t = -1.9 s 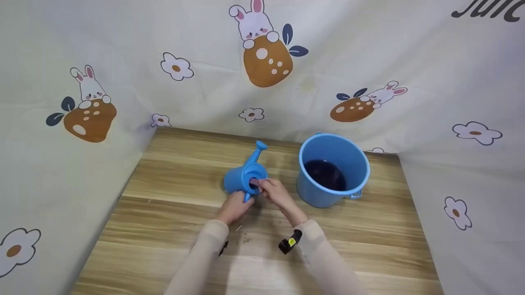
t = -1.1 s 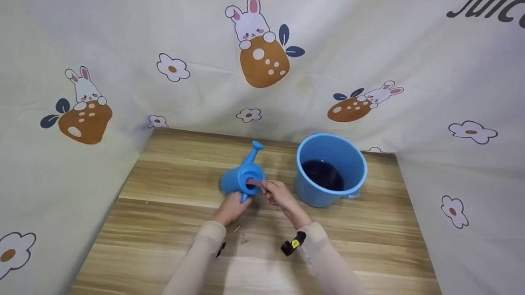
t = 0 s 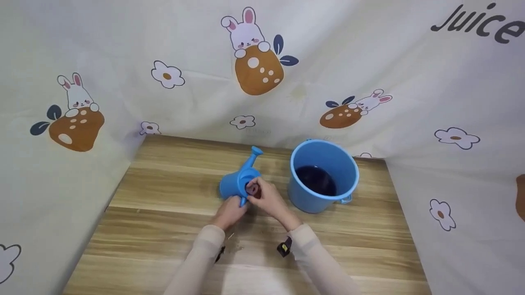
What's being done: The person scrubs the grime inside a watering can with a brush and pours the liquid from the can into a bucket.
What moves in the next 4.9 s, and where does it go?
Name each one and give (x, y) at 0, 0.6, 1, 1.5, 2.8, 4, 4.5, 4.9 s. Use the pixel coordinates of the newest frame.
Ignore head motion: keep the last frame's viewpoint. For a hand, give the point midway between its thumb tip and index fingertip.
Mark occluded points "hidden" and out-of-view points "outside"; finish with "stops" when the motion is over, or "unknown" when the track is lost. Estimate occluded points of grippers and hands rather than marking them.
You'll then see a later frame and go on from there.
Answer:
right hand: (247, 193) (252, 186) (254, 186) (258, 188) (255, 189) (258, 185) (254, 188) (255, 192)

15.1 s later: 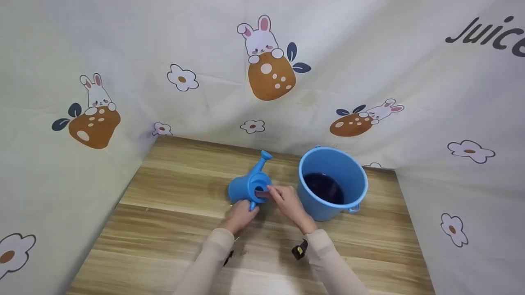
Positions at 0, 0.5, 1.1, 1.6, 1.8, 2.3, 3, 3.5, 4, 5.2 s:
right hand: (268, 196) (270, 195) (261, 195) (258, 195) (256, 194) (267, 196) (268, 195) (261, 195) (260, 195) (269, 196)

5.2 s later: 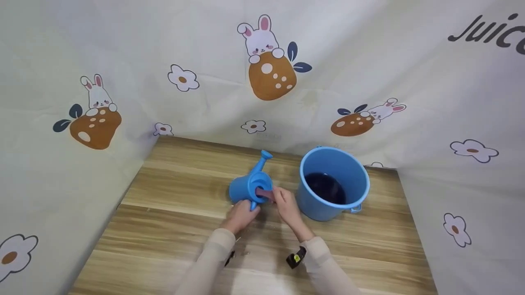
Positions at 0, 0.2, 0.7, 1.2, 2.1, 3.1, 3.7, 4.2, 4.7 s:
right hand: (270, 196) (267, 196) (261, 199) (265, 195) (258, 200) (260, 195) (259, 192) (256, 193) (261, 195)

